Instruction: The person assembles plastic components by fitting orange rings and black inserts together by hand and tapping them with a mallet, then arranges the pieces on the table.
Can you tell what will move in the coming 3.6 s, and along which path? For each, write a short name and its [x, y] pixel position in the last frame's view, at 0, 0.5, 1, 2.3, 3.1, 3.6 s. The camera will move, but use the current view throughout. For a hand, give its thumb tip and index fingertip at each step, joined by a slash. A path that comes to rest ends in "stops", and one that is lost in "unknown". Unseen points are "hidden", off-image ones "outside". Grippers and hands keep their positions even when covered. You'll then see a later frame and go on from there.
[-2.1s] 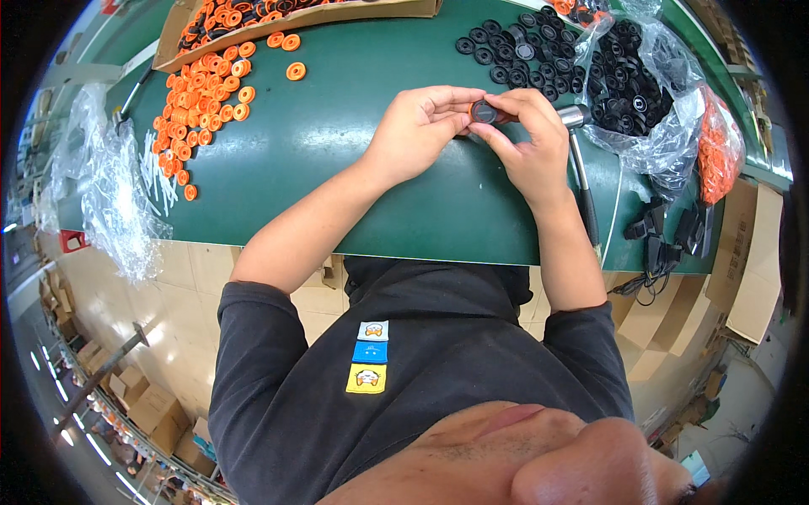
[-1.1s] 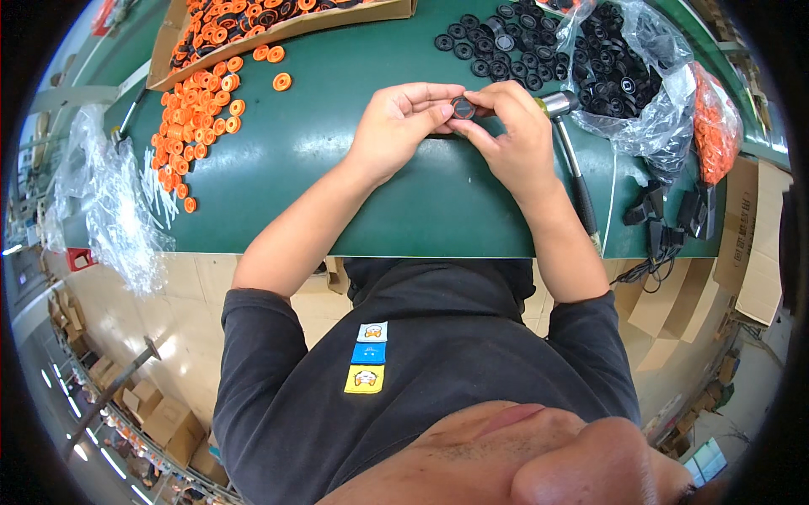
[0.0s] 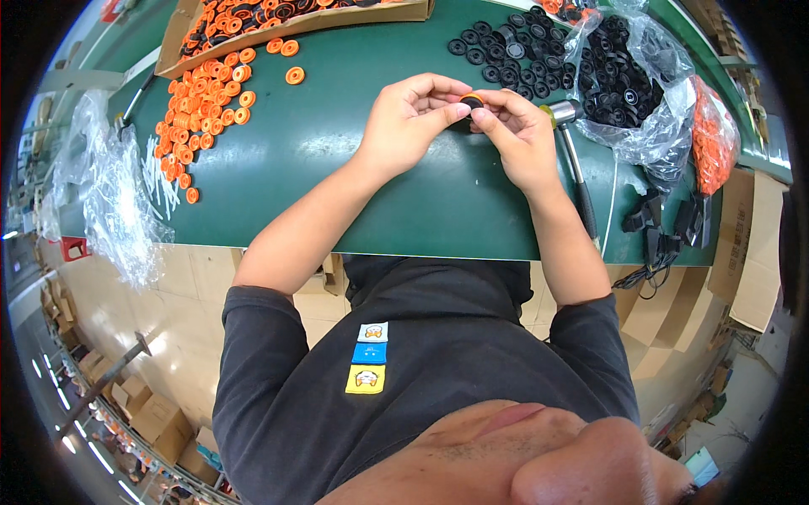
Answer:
black and orange plastic wheel: [471, 104] [470, 104] [469, 106] [482, 131] [467, 136] [467, 136]
mallet with yellow tip: [575, 167] [575, 167] [575, 167] [575, 167] [538, 193] [517, 182]
left hand: [461, 107]/[465, 92] [465, 105]/[465, 92] [463, 105]/[465, 95] [476, 124]/[481, 114] [460, 100]/[462, 88] [455, 92]/[459, 78]
right hand: [473, 116]/[468, 98] [472, 108]/[465, 97] [476, 115]/[474, 98] [488, 133]/[487, 123] [539, 215]/[535, 186] [528, 200]/[526, 166]

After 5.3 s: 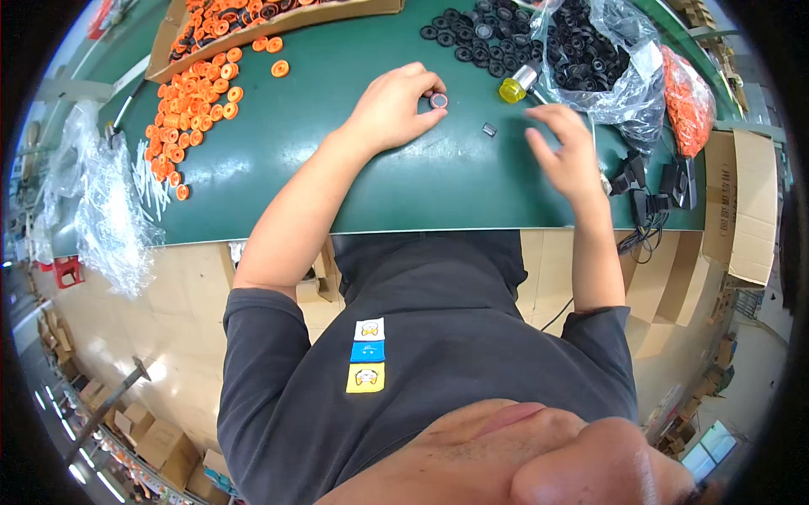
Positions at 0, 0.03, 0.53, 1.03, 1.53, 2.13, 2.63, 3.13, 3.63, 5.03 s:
black and orange plastic wheel: [439, 101] [437, 102] [400, 63] hidden hidden hidden hidden hidden hidden hidden
mallet with yellow tip: [560, 122] [560, 122] [560, 122] [560, 122] [560, 122] [560, 122] [560, 122] [585, 155] [588, 154] [581, 146]
pile of black plastic inserts: [485, 35] [485, 35] [485, 35] [485, 35] [485, 35] [485, 35] [508, 33] [482, 32] [470, 31] [458, 44]
left hand: [439, 112]/[437, 95] [439, 112]/[436, 94] [406, 74]/[405, 59] outside outside [639, 67]/[621, 15] [504, 50]/[493, 11] [484, 50]/[479, 23] [521, 64]/[526, 53] [491, 48]/[500, 21]
right hand: [532, 135]/[533, 113] [519, 134]/[519, 111] [463, 123]/[456, 103] [463, 133]/[456, 114] [484, 121]/[473, 124] [390, 30]/[354, 17] [548, 84]/[549, 62] [496, 123]/[510, 95] stops

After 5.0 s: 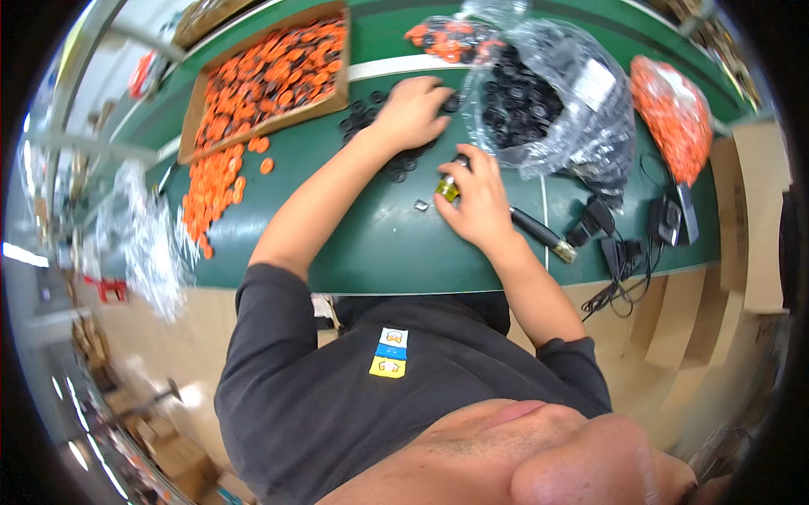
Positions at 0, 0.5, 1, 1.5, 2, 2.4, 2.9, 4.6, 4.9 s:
mallet with yellow tip: [503, 210] [505, 210] [507, 206] [473, 218] [463, 182] [463, 182] hidden hidden hidden
pile of black plastic inserts: [389, 131] [387, 135] [363, 137] [258, 191] stops
pile of orange plastic rings: [215, 186] [215, 186] [215, 186] [215, 186] [222, 182] [216, 187] [218, 188] [238, 188] [239, 186]
empty clear plastic bag: [145, 240] [145, 240] [145, 240] [145, 240] [145, 240] [145, 240] [145, 240] [146, 270] [134, 278]
left hand: [445, 119]/[450, 90] [449, 111]/[445, 100] [455, 146]/[450, 129] [245, 203]/[227, 189] [247, 199]/[225, 183] [250, 207]/[236, 196] [250, 200]/[223, 180] [164, 262]/[157, 244] [185, 240]/[175, 228]
right hand: [441, 196]/[447, 171] [457, 184]/[460, 161] [467, 169]/[472, 144] [455, 179]/[450, 162] [270, 167]/[258, 137] [254, 169]/[244, 143] [255, 159]/[256, 146] [226, 205]/[213, 195] [211, 207]/[194, 196]

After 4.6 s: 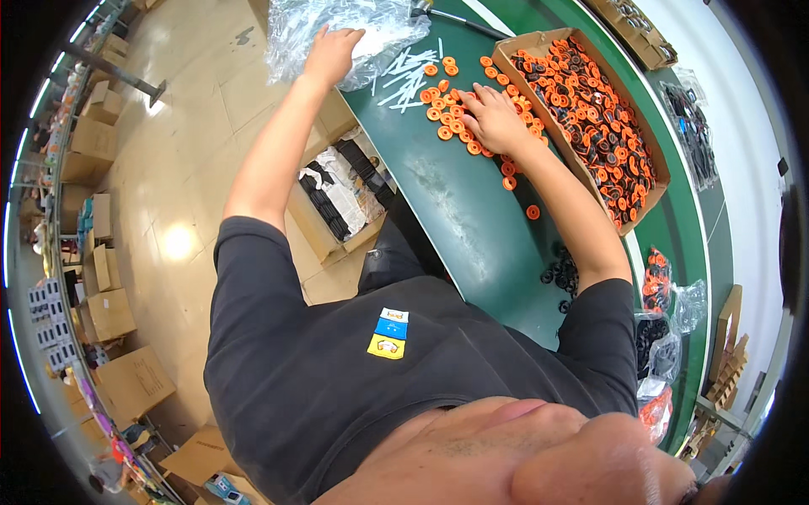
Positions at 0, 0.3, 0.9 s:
pile of orange plastic rings: [482, 120] [483, 120] [498, 144]
left hand: [345, 47]/[364, 30] [398, 75]/[407, 56] [474, 127]/[470, 96]
right hand: [461, 115]/[460, 91] [450, 95]/[452, 67] [477, 99]/[471, 81]

